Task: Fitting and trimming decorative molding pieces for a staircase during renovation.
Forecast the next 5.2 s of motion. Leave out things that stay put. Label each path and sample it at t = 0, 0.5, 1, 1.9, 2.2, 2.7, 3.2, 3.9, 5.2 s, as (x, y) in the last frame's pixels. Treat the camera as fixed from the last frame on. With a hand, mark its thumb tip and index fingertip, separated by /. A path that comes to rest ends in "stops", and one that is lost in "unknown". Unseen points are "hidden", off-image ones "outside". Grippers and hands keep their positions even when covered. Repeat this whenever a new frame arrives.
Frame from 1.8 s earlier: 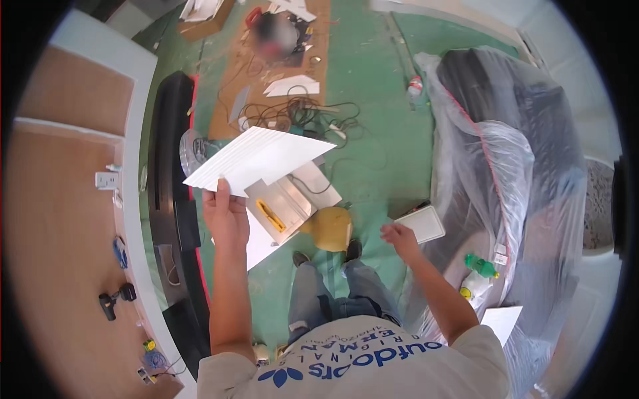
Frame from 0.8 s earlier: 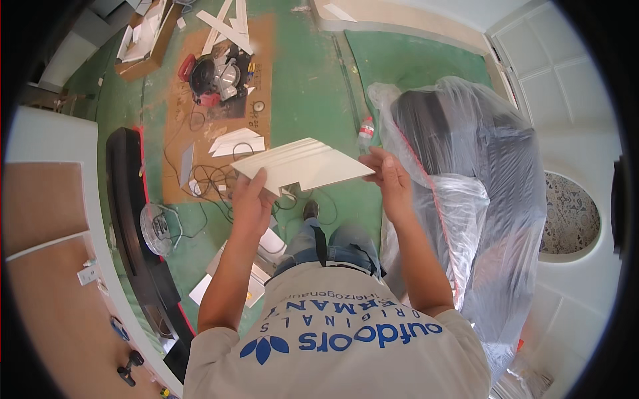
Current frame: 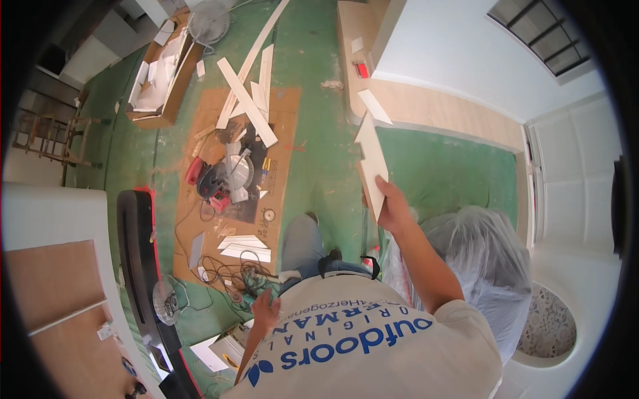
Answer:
white notched molding piece: (372, 163) (345, 3) outside outside outside outside outside (484, 30) (488, 46)
left hand: (278, 299)/(272, 288) (318, 21)/(318, 19) outside outside outside outside (429, 2)/(428, 5) (477, 49)/(478, 50) (476, 48)/(480, 51)
right hand: (376, 178)/(368, 178) (350, 11)/(338, 12) outside outside outside outside outside (481, 27)/(481, 30) (487, 39)/(486, 42)

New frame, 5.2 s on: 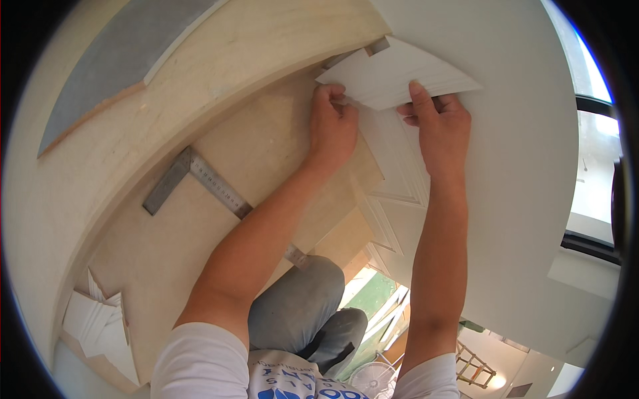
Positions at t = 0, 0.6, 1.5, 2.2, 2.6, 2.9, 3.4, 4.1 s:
white notched molding piece: (397, 74) (393, 64) (394, 63) (395, 67) (395, 69) (398, 73) (394, 83) (385, 81)
left hand: (348, 108)/(339, 89) (351, 105)/(335, 75) (354, 113)/(344, 75) (359, 114)/(342, 75) (365, 117)/(344, 79) stops
right hand: (414, 82)/(410, 90) (412, 71)/(419, 82) (419, 71)/(421, 81) (439, 74)/(445, 43) (444, 76)/(441, 44) (448, 77)/(438, 46) (438, 77)/(425, 47) (433, 79)/(420, 49)

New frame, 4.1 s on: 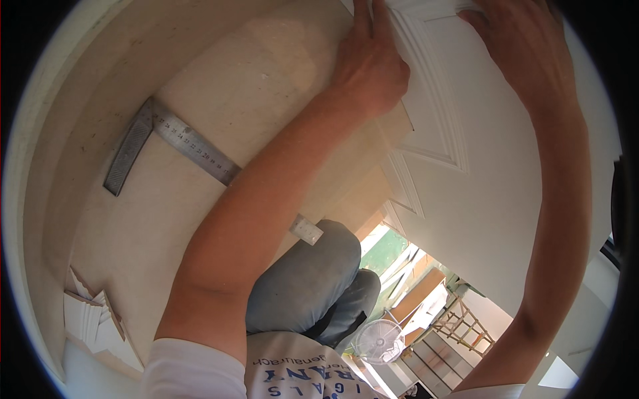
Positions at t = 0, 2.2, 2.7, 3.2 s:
white notched molding piece: (424, 7) (421, 5) (422, 1) outside
left hand: (393, 54)/(366, 0) (395, 55)/(372, 1) (385, 45)/outside (386, 48)/outside

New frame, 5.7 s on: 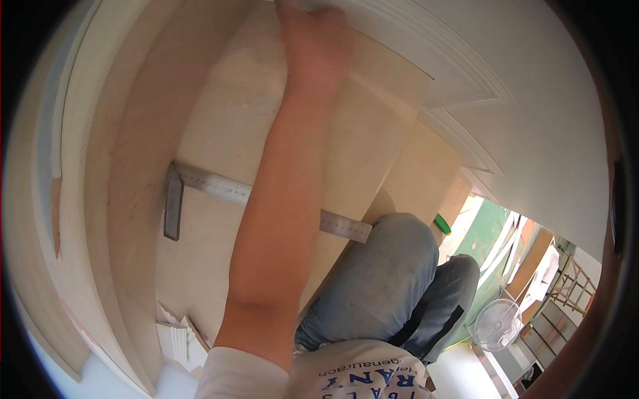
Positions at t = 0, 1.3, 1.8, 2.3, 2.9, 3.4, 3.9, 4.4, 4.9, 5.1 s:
left hand: (338, 16)/outside (336, 11)/outside (355, 14)/outside (334, 11)/outside (345, 23)/outside (326, 11)/outside (329, 13)/outside (301, 9)/outside (322, 27)/outside (318, 22)/outside

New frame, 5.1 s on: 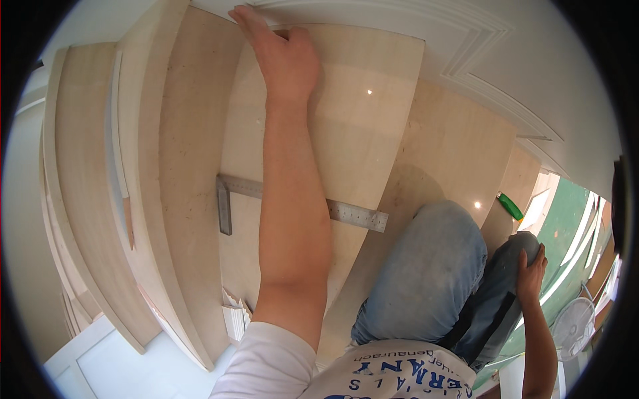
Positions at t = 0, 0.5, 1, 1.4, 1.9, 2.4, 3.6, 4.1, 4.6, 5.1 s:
white notched molding piece: (218, 6) (228, 16) stops
left hand: (294, 31)/(237, 15) (258, 41)/(231, 32) (240, 54)/(224, 43) (234, 59)/(219, 48) (238, 56)/(227, 46) (246, 52)/(232, 44) (253, 43)/(243, 36) (259, 37)/(251, 30) (298, 11)/(297, 5) (305, 12)/(304, 4)

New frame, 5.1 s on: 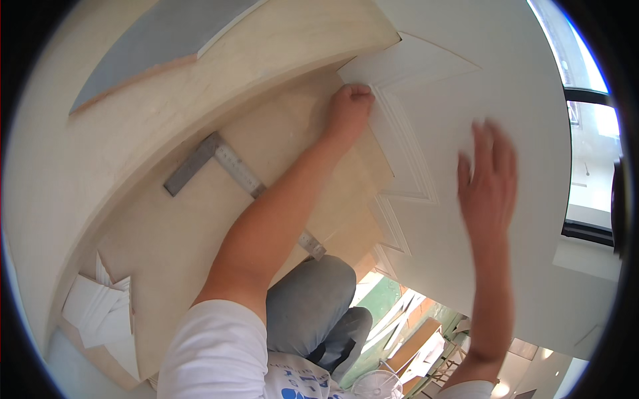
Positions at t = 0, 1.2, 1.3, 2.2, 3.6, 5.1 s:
white notched molding piece: (407, 62) (404, 63) (400, 60) (406, 179) (416, 314) (373, 357)
green utility knife: (350, 281) (350, 281) (350, 281) (350, 281) (336, 265) (346, 370)
left hand: (365, 98)/(368, 92) (378, 96)/(383, 93) (373, 95)/(379, 93) (340, 85)/(346, 77) (402, 323)/(399, 283) (367, 342)/(371, 324)
right hand: (469, 156)/(478, 123) (456, 66)/(465, 58) (447, 60)/(456, 62) (481, 262)/(473, 253) (340, 279)/(347, 267) (341, 373)/(357, 371)

